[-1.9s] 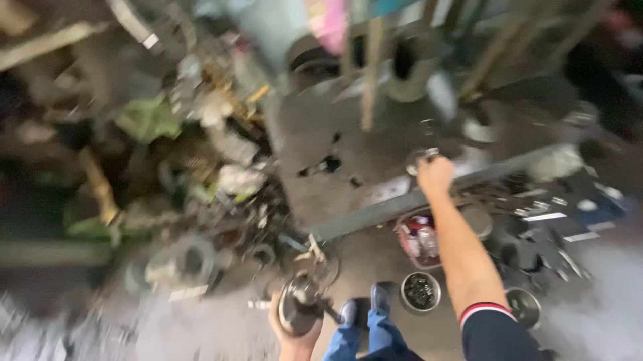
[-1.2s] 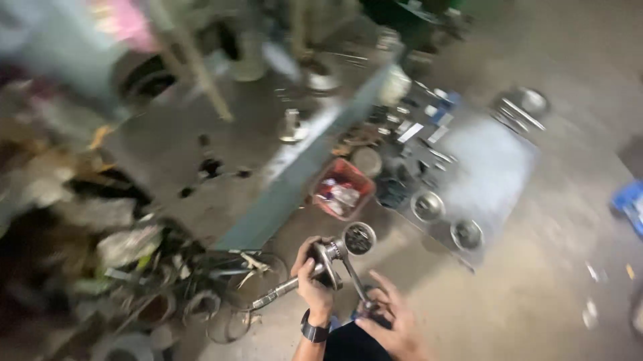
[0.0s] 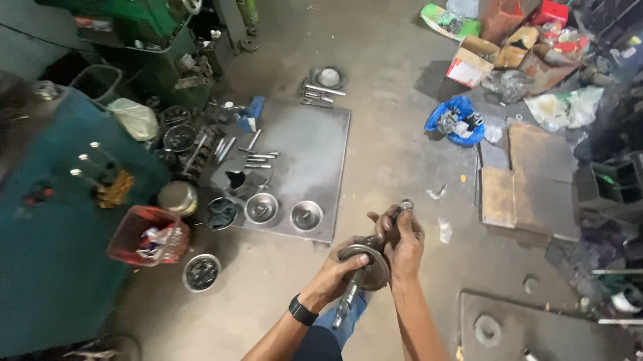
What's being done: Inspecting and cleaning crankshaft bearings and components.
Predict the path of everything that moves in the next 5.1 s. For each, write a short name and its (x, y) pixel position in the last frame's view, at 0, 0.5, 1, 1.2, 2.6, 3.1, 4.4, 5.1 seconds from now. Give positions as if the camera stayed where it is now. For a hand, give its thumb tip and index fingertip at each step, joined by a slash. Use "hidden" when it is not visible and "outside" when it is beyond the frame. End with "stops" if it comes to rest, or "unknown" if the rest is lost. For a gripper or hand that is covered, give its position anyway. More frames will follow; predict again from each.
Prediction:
crankshaft half with long splined shaft: (364, 269) (395, 128) (340, 53) (319, 36) (248, 58) outside outside outside
steel connecting rod: (392, 222) (404, 94) (324, 33) (298, 22) (224, 65) outside outside outside
left hand: (366, 257)/(372, 243) (397, 117)/(398, 120) (334, 45)/(335, 53) (310, 29)/(312, 36) (243, 58)/(244, 63) outside outside outside
right hand: (408, 214)/(391, 217) (413, 81)/(401, 88) (356, 24)/(351, 30) (322, 1)/(319, 8) outside outside outside outside

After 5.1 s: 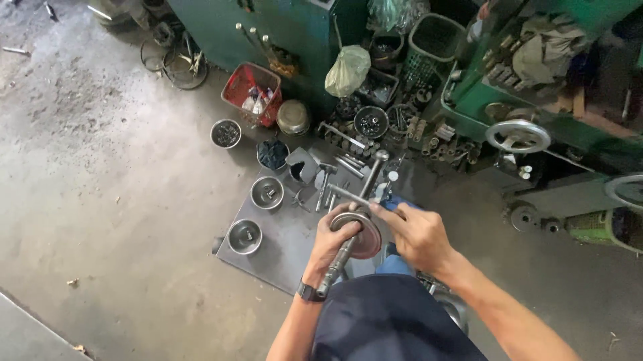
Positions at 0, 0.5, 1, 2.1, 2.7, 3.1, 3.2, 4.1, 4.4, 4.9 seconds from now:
crankshaft half with long splined shaft: (356, 237) (354, 214) (388, 217) (282, 269) (285, 223) (297, 218) (297, 219) (280, 225) (278, 223) (278, 192)
steel connecting rod: (373, 178) (413, 170) (448, 170) (253, 235) (294, 179) (287, 194) (282, 199) (256, 196) (257, 206) (257, 206)
flat metal file: (354, 198) (499, 186) (609, 113) hidden hidden hidden hidden hidden hidden hidden
needle roller bearing: hidden hidden hidden (284, 248) (290, 211) (298, 209) (297, 210) (276, 219) (271, 218) (276, 183)
left hand: (356, 224)/(357, 209) (352, 200)/(354, 195) (384, 202)/(387, 203) (262, 260)/(278, 227) (281, 224)/(287, 196) (291, 219)/(296, 203) (292, 218)/(296, 207) (275, 227)/(270, 215) (278, 220)/(263, 221) (264, 201)/(250, 189)
right hand: (392, 220)/(375, 202) (504, 207)/(506, 194) (598, 136)/(609, 130) (329, 217)/(323, 202) (328, 192)/(326, 185) (315, 196)/(310, 191) (309, 198)/(303, 193) (272, 188)/(270, 187) (274, 192)/(277, 190) (288, 201)/(284, 197)

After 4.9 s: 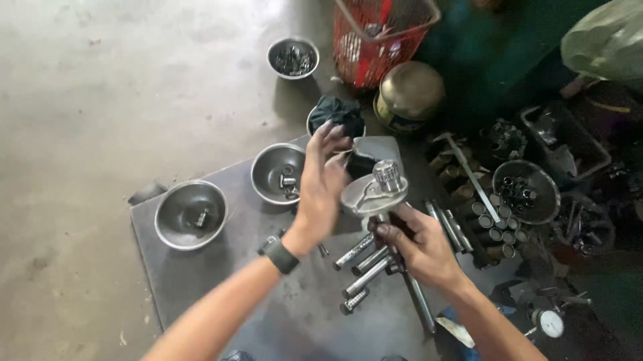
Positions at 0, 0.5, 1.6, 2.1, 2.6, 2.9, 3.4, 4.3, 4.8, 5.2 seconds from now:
crankshaft half with long splined shaft: (374, 196) (317, 233) (319, 253) (331, 273) (337, 286) (342, 306) (344, 312) (299, 277) stops
needle roller bearing: (387, 173) (336, 230) (377, 253) (385, 255) (386, 257) (389, 258) (391, 259) (394, 258) (390, 258) (387, 257)
left hand: (356, 178)/(337, 127) (285, 206)/(317, 206) (328, 254)/(319, 228) (340, 296)/(323, 235) (346, 320)/(331, 250) (339, 301)/(339, 281) (338, 300)/(344, 299) (258, 261)/(299, 238) stops
right hand: (380, 230)/(374, 217) (383, 289)/(381, 270) (380, 274)/(380, 241) (387, 273)/(388, 244) (386, 275)/(389, 247) (389, 275)/(392, 249) (392, 278)/(395, 250) (388, 263)/(405, 253) (383, 267)/(396, 258) (380, 265)/(391, 259)

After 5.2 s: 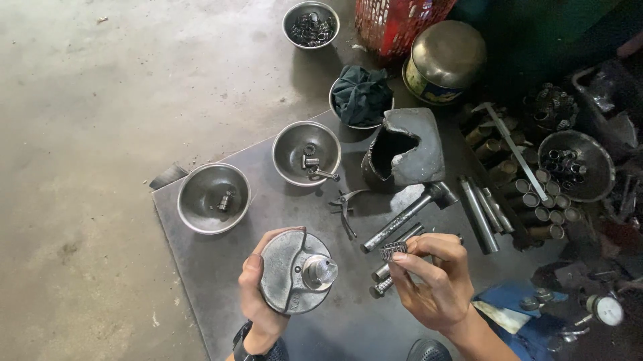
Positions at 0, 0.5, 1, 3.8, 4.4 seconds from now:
crankshaft half with long splined shaft: (296, 272) (298, 269) (300, 270) (323, 131) (329, 234)
left hand: (249, 257)/(298, 230) (252, 254)/(300, 229) (256, 254)/(302, 232) (331, 118)/(323, 98) (337, 242)/(327, 190)

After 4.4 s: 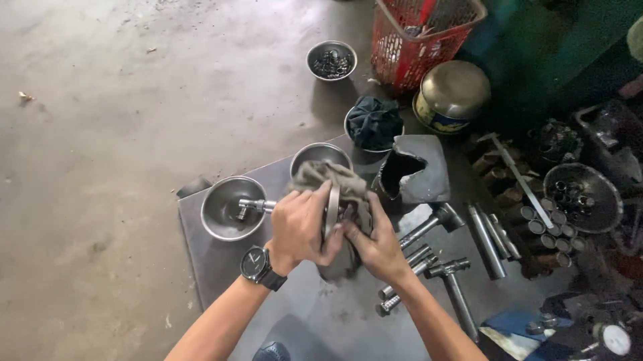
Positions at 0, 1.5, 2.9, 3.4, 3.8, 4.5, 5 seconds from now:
crankshaft half with long splined shaft: (331, 213) (360, 243) (357, 248) (330, 219) (328, 249) (304, 239) (280, 269)
olive-grey rag: (337, 196) (421, 277) (408, 308) (407, 286) (364, 245) (397, 268) (373, 253)
left hand: (337, 220)/(328, 178) (375, 256)/(374, 207) (383, 253)/(395, 223) (302, 193)/(331, 202) (310, 212)/(330, 215) (290, 222)/(293, 230) (331, 250)/(319, 234)
right hand: (346, 217)/(353, 185) (423, 243)/(398, 222) (374, 260)/(363, 259) (416, 240)/(402, 233) (353, 247)/(352, 229) (403, 243)/(399, 234) (398, 222)/(384, 220)

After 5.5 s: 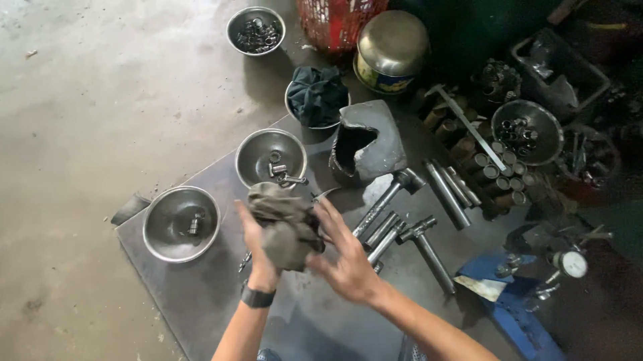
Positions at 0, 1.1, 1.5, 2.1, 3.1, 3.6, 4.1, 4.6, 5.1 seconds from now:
olive-grey rag: (284, 227) (362, 164) (355, 165) (279, 194) (330, 240) (317, 248) (333, 245) (335, 253) (335, 254)
shallow round metal pan: (393, 43) (392, 37) (394, 13) (361, 224) (343, 222) stops
left hand: (253, 201)/(277, 192) (384, 171)/(385, 153) (383, 171)/(382, 157) (285, 201)/(281, 187) (336, 217)/(342, 199) (322, 248)/(326, 235) (330, 223)/(331, 213) (332, 229)/(331, 219) (331, 234)/(333, 222)
right hand: (304, 257)/(303, 216) (418, 61)/(417, 65) (424, 45)/(427, 49) (419, 252)/(408, 244) (518, 166)/(519, 163) (506, 165)/(508, 162) (497, 162)/(498, 160) (491, 165)/(501, 167) (515, 163)/(524, 159)

